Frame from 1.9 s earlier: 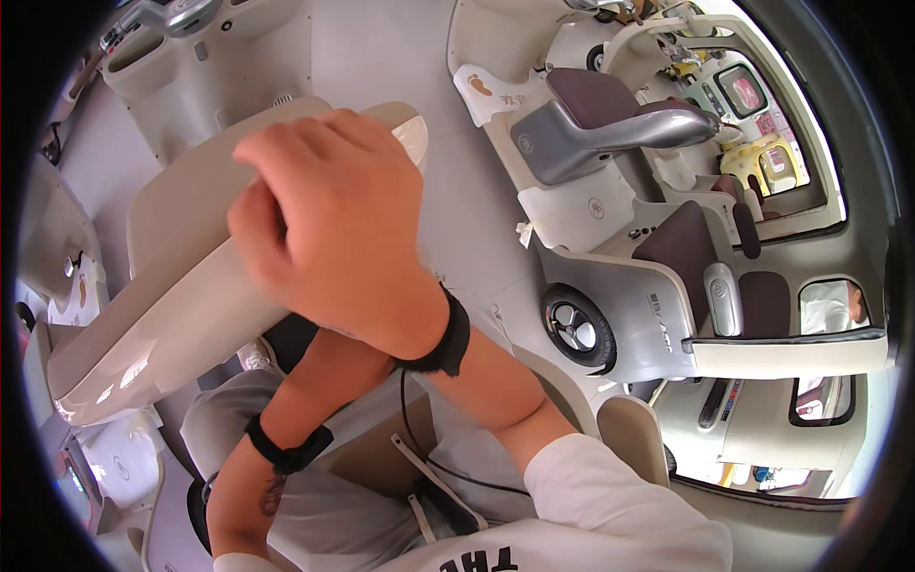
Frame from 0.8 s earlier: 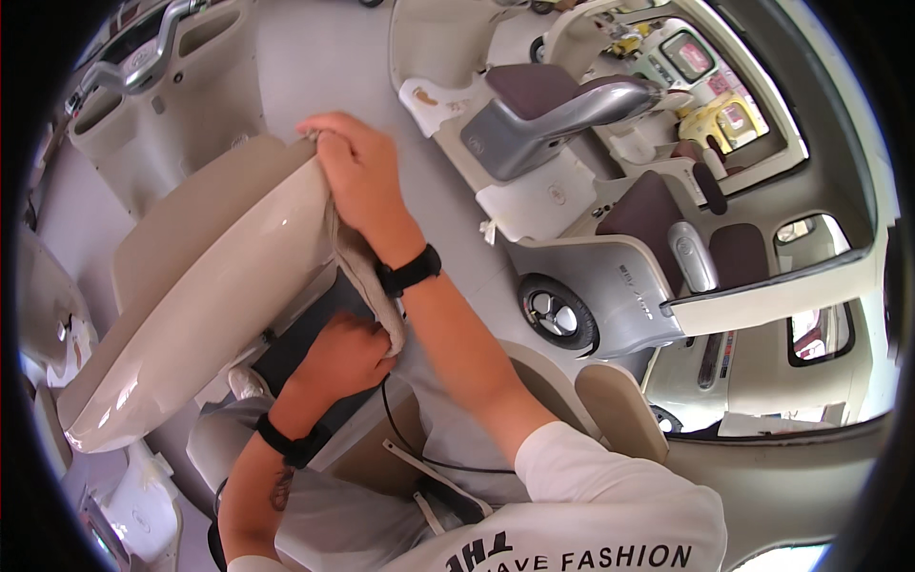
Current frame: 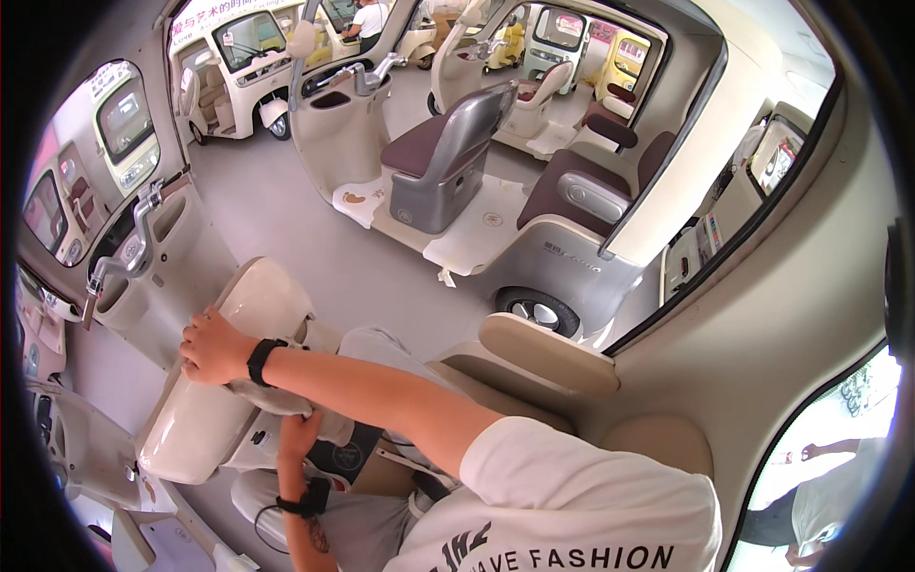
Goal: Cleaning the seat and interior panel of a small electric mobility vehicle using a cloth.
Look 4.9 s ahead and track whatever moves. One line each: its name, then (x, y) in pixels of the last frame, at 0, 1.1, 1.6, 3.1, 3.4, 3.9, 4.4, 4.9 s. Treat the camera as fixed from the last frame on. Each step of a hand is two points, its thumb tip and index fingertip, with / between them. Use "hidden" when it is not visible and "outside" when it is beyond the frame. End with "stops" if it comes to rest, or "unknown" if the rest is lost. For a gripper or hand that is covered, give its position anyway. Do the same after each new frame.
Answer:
beige cleaning cloth: (297, 389) (282, 365) (283, 374) (287, 359) (286, 356) (287, 358) (280, 371) (264, 380)
left hand: (314, 405)/(309, 393) (319, 373)/(323, 368) (302, 369)/(305, 366) (307, 381)/(299, 363) (310, 383)/(299, 363) (322, 390)/(306, 368) (319, 381)/(293, 365) (306, 382)/(297, 376)
right hand: (186, 357)/(194, 350) (206, 326)/(218, 329) (184, 338)/(211, 339) (182, 364)/(189, 364) (179, 376)/(192, 375) (169, 381)/(183, 381) (161, 390)/(171, 385) (153, 401)/(166, 396)

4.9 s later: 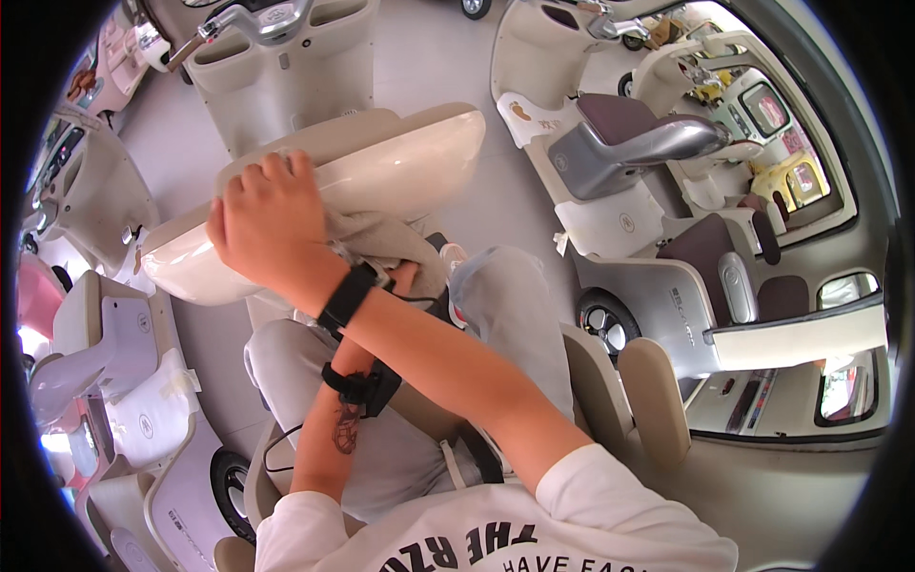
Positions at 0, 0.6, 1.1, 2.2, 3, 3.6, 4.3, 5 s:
beige cleaning cloth: (383, 243) (380, 239) hidden (433, 171) (418, 198) (355, 145) (358, 227) (413, 254)
left hand: (413, 266)/(403, 251) (410, 260)/(401, 248) (415, 281)/(414, 254) (473, 307)/(472, 286) (465, 289)/(450, 289) (486, 280)/(486, 254) (475, 307)/(485, 288) (447, 321)/(440, 313)
right hand: (225, 194)/(248, 196) (217, 201)/(237, 203) (256, 194)/(270, 194) (423, 171)/(422, 130) (386, 187)/(371, 152) (300, 219)/(277, 178) (328, 223)/(326, 158) (387, 175)/(412, 126)

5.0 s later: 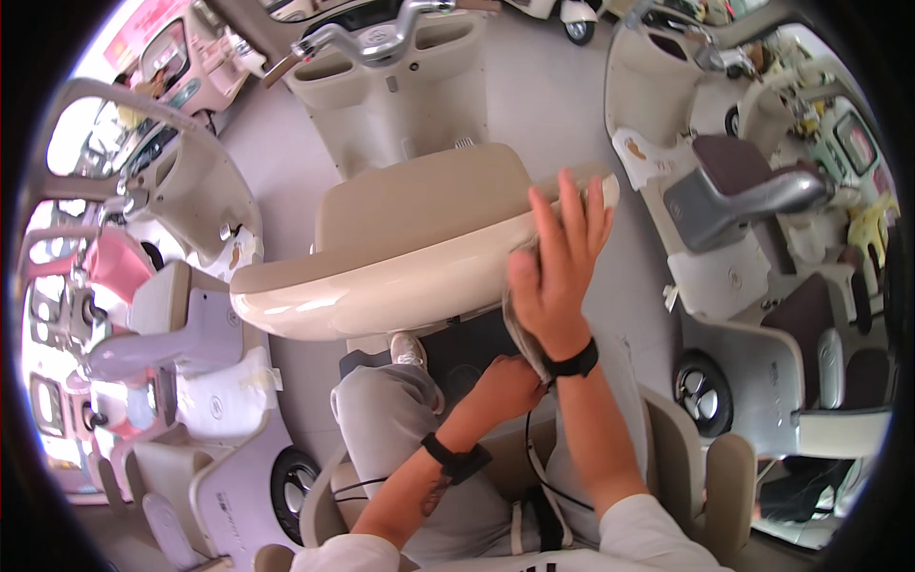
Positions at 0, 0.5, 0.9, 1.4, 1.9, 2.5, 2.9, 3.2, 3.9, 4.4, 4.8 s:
beige cleaning cloth: (520, 322) (553, 300) (560, 296) (513, 310) (506, 326) (569, 314) (563, 304) (497, 345) (492, 351) (510, 328) (473, 360)
left hand: (543, 386)/(538, 376) (539, 387)/(544, 372) (546, 389)/(547, 375) (512, 386)/(509, 374) (519, 380)/(519, 366) (533, 395)/(530, 382) (503, 382)/(503, 369) (434, 386)/(441, 360) (447, 364)/(444, 347) (431, 318)/(452, 321) (430, 322)/(446, 331)
right hand: (502, 244)/(534, 190) (573, 224)/(617, 173) (576, 215)/(621, 172) (551, 243)/(565, 191) (533, 258)/(513, 251) (615, 239)/(607, 221) (638, 203)/(647, 182) (630, 196)/(623, 166) (632, 191)/(629, 167) (611, 237)/(597, 236) (518, 354)/(514, 344)

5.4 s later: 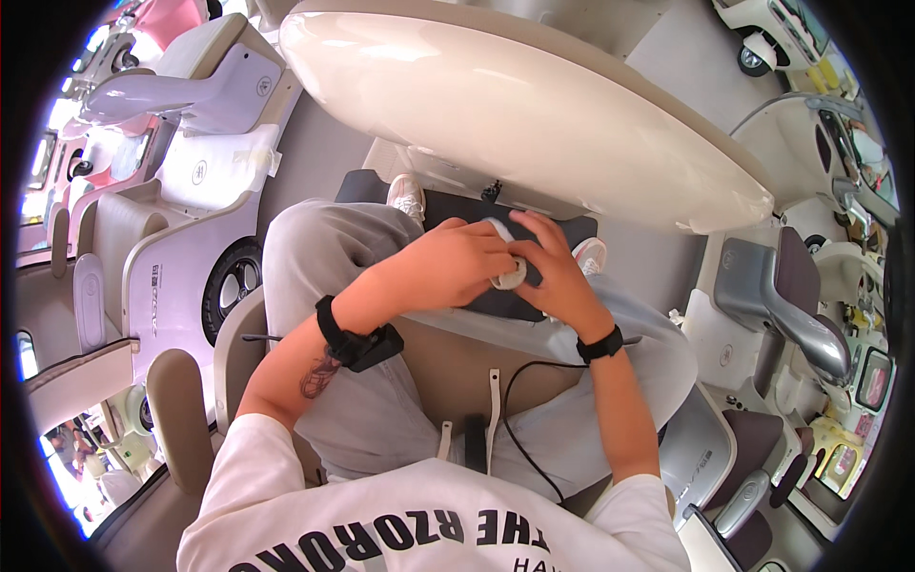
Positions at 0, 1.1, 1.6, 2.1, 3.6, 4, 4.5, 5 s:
beige cleaning cloth: (508, 260) (548, 190) (573, 115) (654, 199) (669, 213) (659, 231) (720, 152) (493, 59)
left hand: (478, 277)/(501, 268) outside (566, 59)/(549, 45) (725, 156)/(681, 138) (734, 173)/(721, 148) (738, 191)/(734, 164) (706, 190)/(700, 156) (521, 112)/(516, 32)
right hand: (514, 273)/(511, 239) (704, 180)/(739, 175) (613, 100)/(631, 75) (740, 153)/(732, 141) (720, 162)/(711, 145) (716, 171)/(710, 157) (759, 164)/(745, 149) (603, 76)/(624, 44)

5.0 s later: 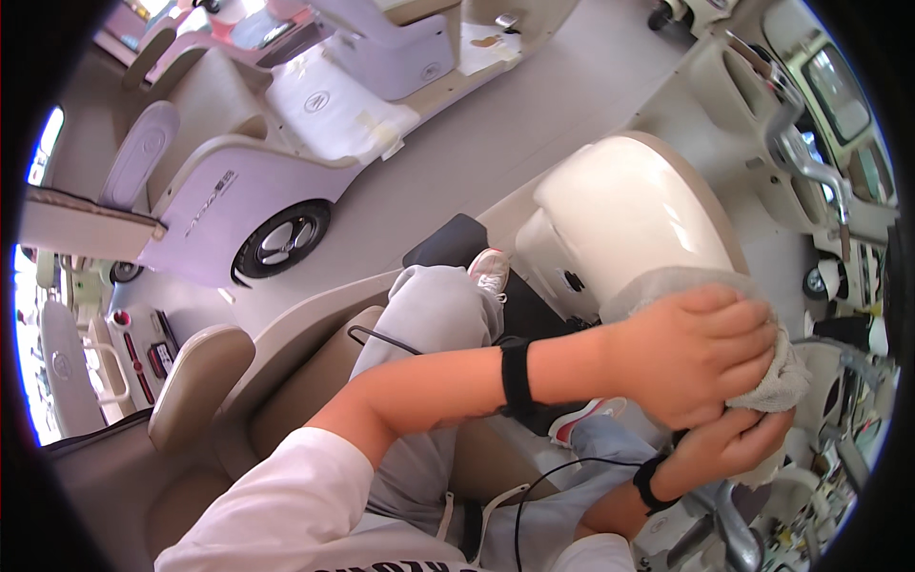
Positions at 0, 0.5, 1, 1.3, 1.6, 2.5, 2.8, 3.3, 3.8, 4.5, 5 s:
beige cleaning cloth: (729, 322) (664, 265) (687, 284) (684, 274) (685, 296) (749, 442) (739, 433) (704, 347) (724, 380) (753, 446) (759, 441)
left hand: (726, 391)/(763, 340) (642, 162)/(657, 136) (657, 183)/(680, 150) (609, 142)/(630, 130) (599, 139)/(611, 124) (773, 425)/(765, 414) (757, 385)/(760, 387) (682, 265)/(702, 239) (717, 317)/(743, 298) (750, 450)/(776, 445) (741, 445)/(772, 432)
right hand: (769, 393)/(788, 369) (699, 296)/(764, 267) (723, 367)/(767, 322) (698, 323)/(745, 276) (709, 366)/(745, 325) (772, 457)/(782, 438) (790, 446)/(805, 443) (722, 343)/(759, 320) (743, 406)/(753, 395) (764, 460)/(776, 450) (764, 463)/(778, 449)

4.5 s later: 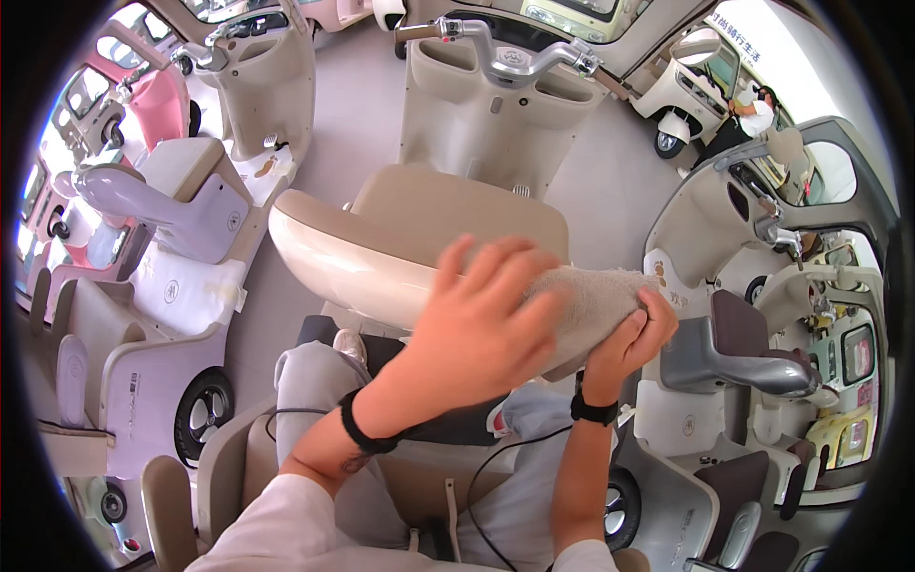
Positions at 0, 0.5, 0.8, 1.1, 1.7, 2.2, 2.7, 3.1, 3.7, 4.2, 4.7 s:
beige cleaning cloth: (575, 312) (580, 304) (513, 295) (408, 274) (372, 243) (410, 298) (526, 312) (529, 307) (403, 273) (490, 298) (454, 295)
left hand: (538, 320)/(555, 293) (544, 322)/(561, 286) (473, 291)/(477, 255) (372, 244)/(371, 218) (295, 216)/(302, 194) (354, 231)/(360, 213) (476, 259)/(474, 242) (472, 265)/(475, 256) (316, 219)/(323, 207) (431, 269)/(439, 242) (354, 244)/(363, 229)
right hand: (634, 310)/(637, 291) (628, 312)/(633, 290) (523, 311)/(531, 287) (413, 290)/(414, 254) (321, 262)/(307, 221) (478, 290)/(479, 262) (619, 284)/(614, 271) (629, 280)/(620, 266) (474, 290)/(471, 263) (610, 299)/(599, 273) (554, 326)/(543, 284)

